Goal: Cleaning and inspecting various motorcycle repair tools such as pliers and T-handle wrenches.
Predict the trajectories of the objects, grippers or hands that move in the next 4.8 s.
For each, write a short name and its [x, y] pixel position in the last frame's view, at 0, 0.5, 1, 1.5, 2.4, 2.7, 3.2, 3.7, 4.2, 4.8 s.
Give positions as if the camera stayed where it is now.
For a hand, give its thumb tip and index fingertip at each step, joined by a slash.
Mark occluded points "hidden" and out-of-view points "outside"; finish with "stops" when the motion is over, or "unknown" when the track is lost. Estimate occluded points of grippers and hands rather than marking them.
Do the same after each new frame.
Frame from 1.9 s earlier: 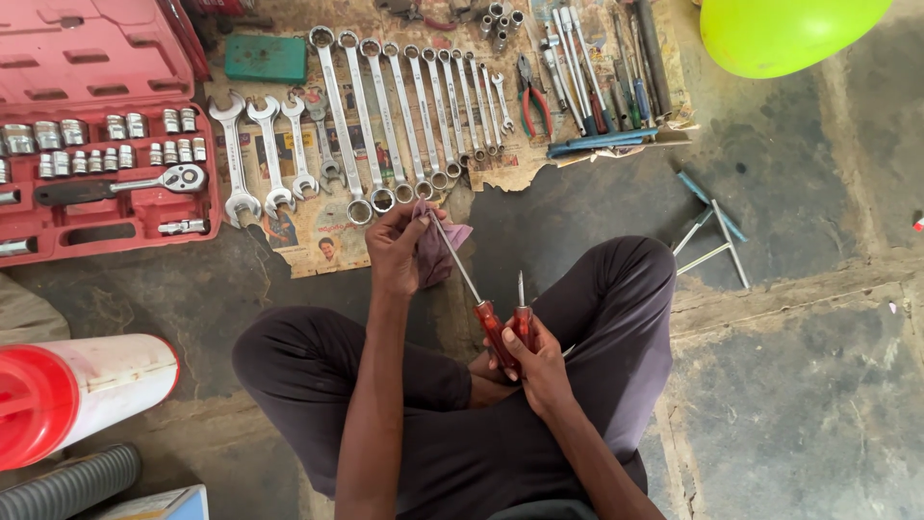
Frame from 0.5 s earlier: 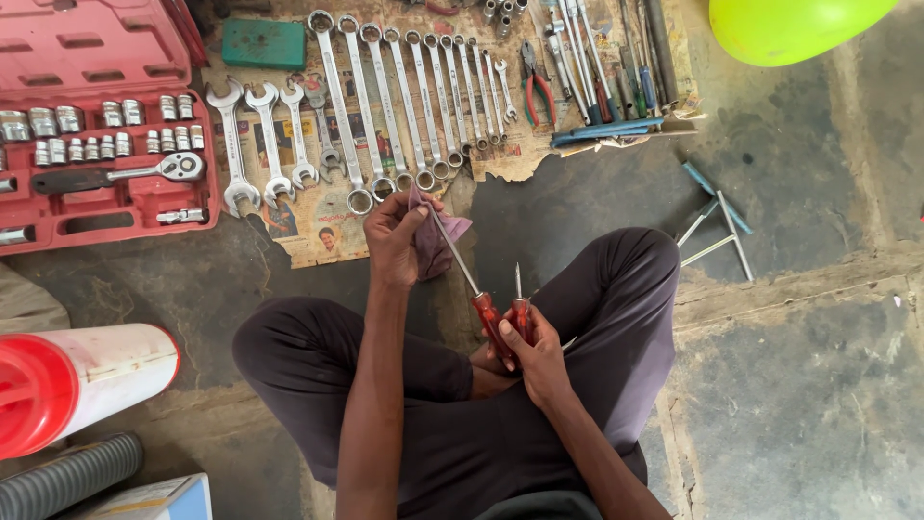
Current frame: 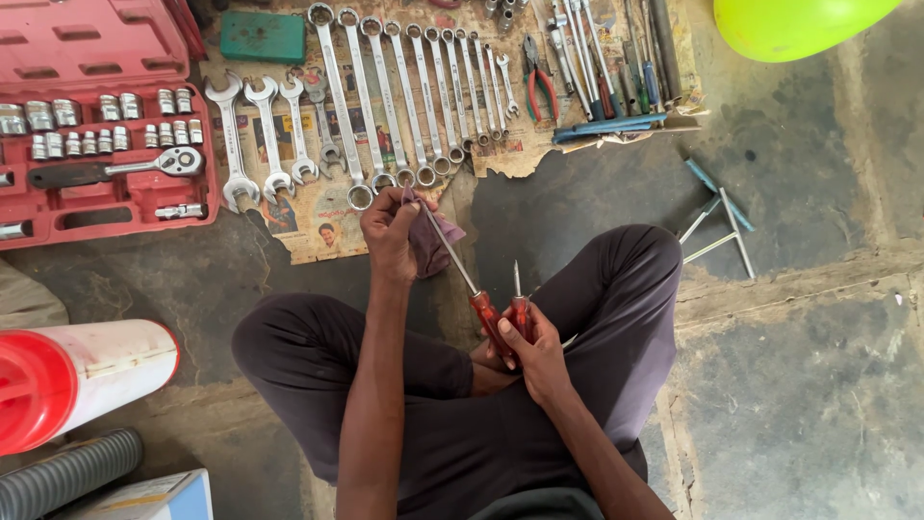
long red-handled screwdriver: [474, 289] [477, 293] [488, 284] [483, 289] [493, 282] [487, 286] [486, 286] [472, 293] stops
left hand: [414, 203]/[414, 201] [420, 200]/[422, 196] [420, 197]/[428, 188] [418, 204]/[421, 199] [415, 195]/[423, 184] [429, 204]/[429, 185] [422, 201]/[425, 188] [407, 204]/[412, 195] [427, 202]/[435, 189] [421, 199]/[426, 192]
right hand: [504, 319]/[504, 316] [511, 318]/[500, 318] [526, 310]/[517, 311] [517, 314]/[515, 314] [535, 309]/[513, 308] [525, 311]/[507, 309] [521, 312]/[505, 308] [504, 320]/[505, 316] [510, 317]/[507, 314] [488, 328]/[507, 324]

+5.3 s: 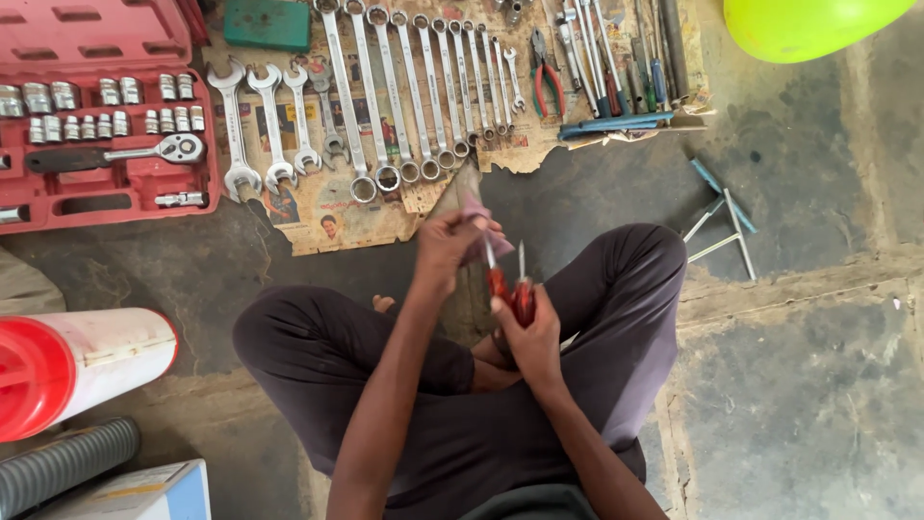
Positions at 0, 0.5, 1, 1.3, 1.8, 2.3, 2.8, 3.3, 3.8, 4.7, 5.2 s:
long red-handled screwdriver: [494, 267] [510, 224] [494, 224] [499, 225] [515, 244] [526, 229] [511, 225] [504, 225] [558, 263] [553, 246] [566, 236]
short red-handled screwdriver: [523, 290] [533, 267] [523, 274] [531, 278] [544, 277] [551, 270] [539, 267] [563, 265] [632, 216] [618, 194] [642, 200]
purple cleaning cloth: [478, 228] [503, 231] [493, 251] [499, 254] [501, 266] [526, 258] [513, 251] [507, 260] [542, 285] [480, 287] [511, 282]
left hand: [483, 221]/[487, 213] [510, 240]/[517, 250] [506, 237]/[513, 228] [511, 247]/[518, 235] [506, 254]/[525, 238] [520, 252]/[538, 258] [521, 253]/[524, 232] [505, 230]/[515, 244] [551, 276]/[552, 289] [548, 267]/[532, 233] [510, 240]/[521, 247]
right hand: [493, 301]/[510, 301] [504, 274]/[528, 267] [504, 279]/[525, 270] [503, 283]/[527, 275] [527, 294]/[517, 276] [526, 267]/[534, 266] [515, 270]/[522, 264] [535, 262]/[539, 256] [623, 199]/[613, 224] [607, 183]/[600, 201] [632, 184]/[623, 200]

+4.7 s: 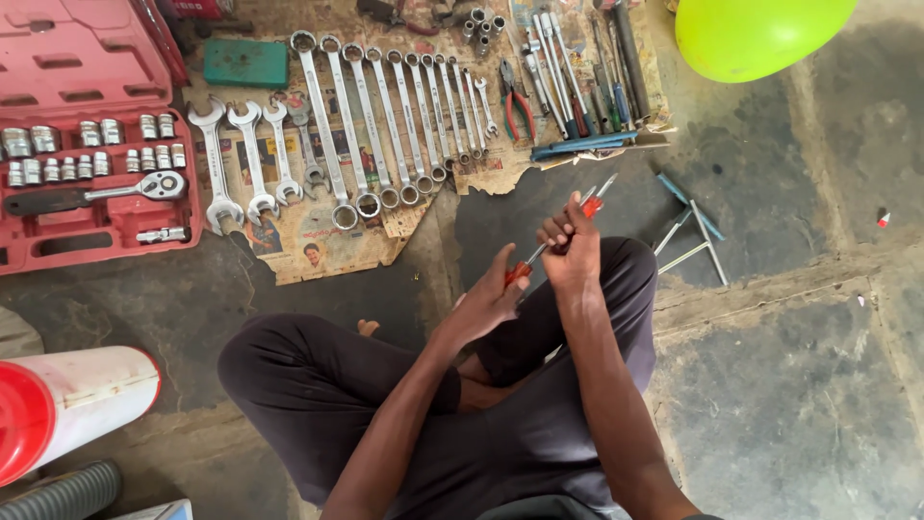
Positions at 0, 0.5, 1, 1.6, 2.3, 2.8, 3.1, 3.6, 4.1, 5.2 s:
long red-handled screwdriver: [533, 259] [544, 248] [548, 248] [531, 252] [551, 252] [516, 264] [532, 263] [541, 263] [525, 263] [553, 206]
short red-handled screwdriver: [591, 207] [613, 211] [620, 207] [595, 220] [627, 209] [558, 220] [584, 218] [618, 217] [592, 217] [586, 180]
purple cleaning cloth: [465, 302] [494, 296] [485, 296] [510, 270] [513, 293] [506, 294] [520, 295] [462, 303] [516, 280] [519, 269]
left hand: [529, 279]/[512, 248] [491, 255]/[502, 262] [494, 262]/[498, 260] [517, 275]/[509, 255] [509, 282]/[520, 252] [518, 284]/[515, 245] [530, 284]/[527, 253] [519, 293]/[516, 253] [520, 282]/[500, 243] [512, 252]/[522, 258]
right hand: [579, 196]/[574, 214] [603, 196]/[595, 211] [604, 196]/[599, 213] [579, 208]/[571, 231] [623, 201]/[608, 212] [568, 208]/[545, 218] [587, 204]/[566, 219] [616, 204]/[590, 213] [583, 207]/[561, 217] [560, 184]/[561, 195]

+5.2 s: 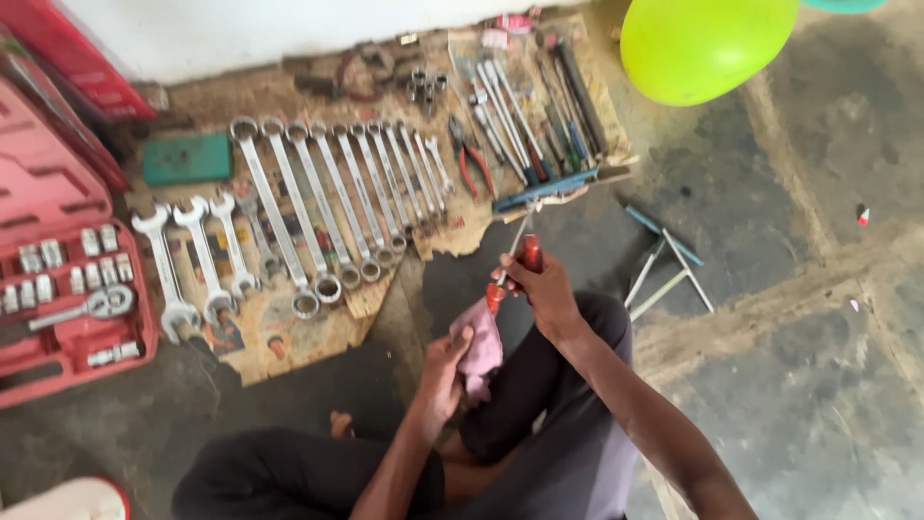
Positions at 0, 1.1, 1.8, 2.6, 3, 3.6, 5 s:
long red-handled screwdriver: [504, 276] [547, 135] [549, 126] stops
short red-handled screwdriver: [531, 248] [536, 90] [569, 116] [435, 346] [431, 349] [434, 340] [441, 337]
purple cleaning cloth: [478, 347] [480, 344] [468, 340] [429, 325] [432, 347] [431, 365] [465, 342]
left hand: [467, 331]/[481, 334] [477, 336]/[484, 344] [451, 327]/[467, 339] [435, 331]/[440, 309] [411, 332]/[443, 324] [413, 335]/[427, 306] [438, 339]/[440, 309]
right hand: [505, 257]/[508, 266] [535, 107]/[539, 105] [552, 116]/[556, 129] [445, 377]/[435, 331] [452, 368]/[449, 338] [442, 380]/[436, 344] [485, 334]/[479, 323]

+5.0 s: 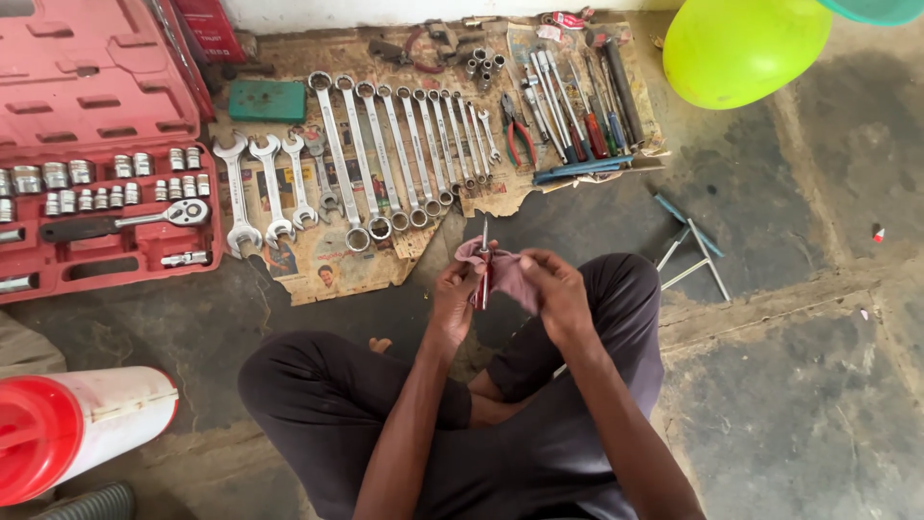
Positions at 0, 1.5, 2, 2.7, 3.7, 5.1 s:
short red-handled screwdriver: [484, 267] [489, 273] [496, 258] [497, 257] [494, 265] [504, 268]
purple cleaning cloth: [505, 274] [487, 262] [487, 256] [499, 250] [496, 255] [503, 265]
left hand: [483, 266]/[485, 245] [487, 273]/[489, 256] [492, 274]/[488, 257] [491, 272]/[490, 263] [492, 276]/[488, 262] [494, 282]/[494, 268]
right hand: [524, 268]/[519, 260] [518, 241]/[514, 230] [501, 259]/[503, 242] [522, 244]/[530, 227] [533, 238]/[526, 226] [534, 244]/[528, 240]

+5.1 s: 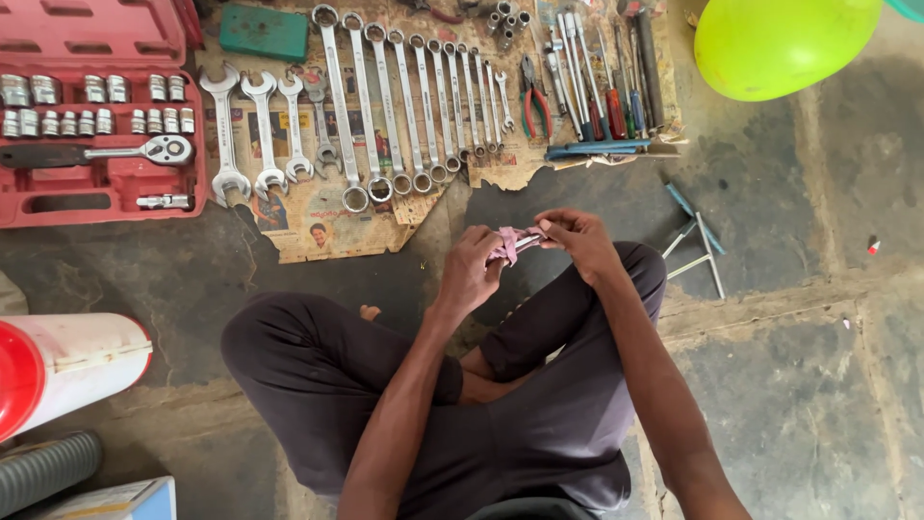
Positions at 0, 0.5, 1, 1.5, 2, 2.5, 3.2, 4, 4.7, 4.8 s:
short red-handled screwdriver: [511, 246] [511, 248] [510, 250] [513, 252] [507, 246] [502, 235] [504, 268] [492, 249] [536, 257] [528, 258]
purple cleaning cloth: [510, 243] [508, 245] [509, 247] [515, 251] [505, 242] [515, 234] [513, 262] [519, 242] [520, 251] [515, 256]
left hand: [500, 259]/[503, 245] [497, 260]/[500, 247] [495, 262]/[500, 250] [497, 265]/[509, 250] [500, 256]/[500, 246] [501, 249]/[498, 235] [513, 250]/[515, 244] [484, 240]/[493, 224] [502, 243]/[519, 240] [519, 262]/[520, 238]
right hand: [544, 223]/[537, 219] [535, 240]/[526, 234] [534, 239]/[527, 237] [535, 239]/[531, 238] [531, 237]/[527, 230] [554, 212]/[546, 207] [533, 221]/[527, 220] [562, 214]/[553, 215] [545, 209]/[529, 219] [539, 212]/[525, 221]

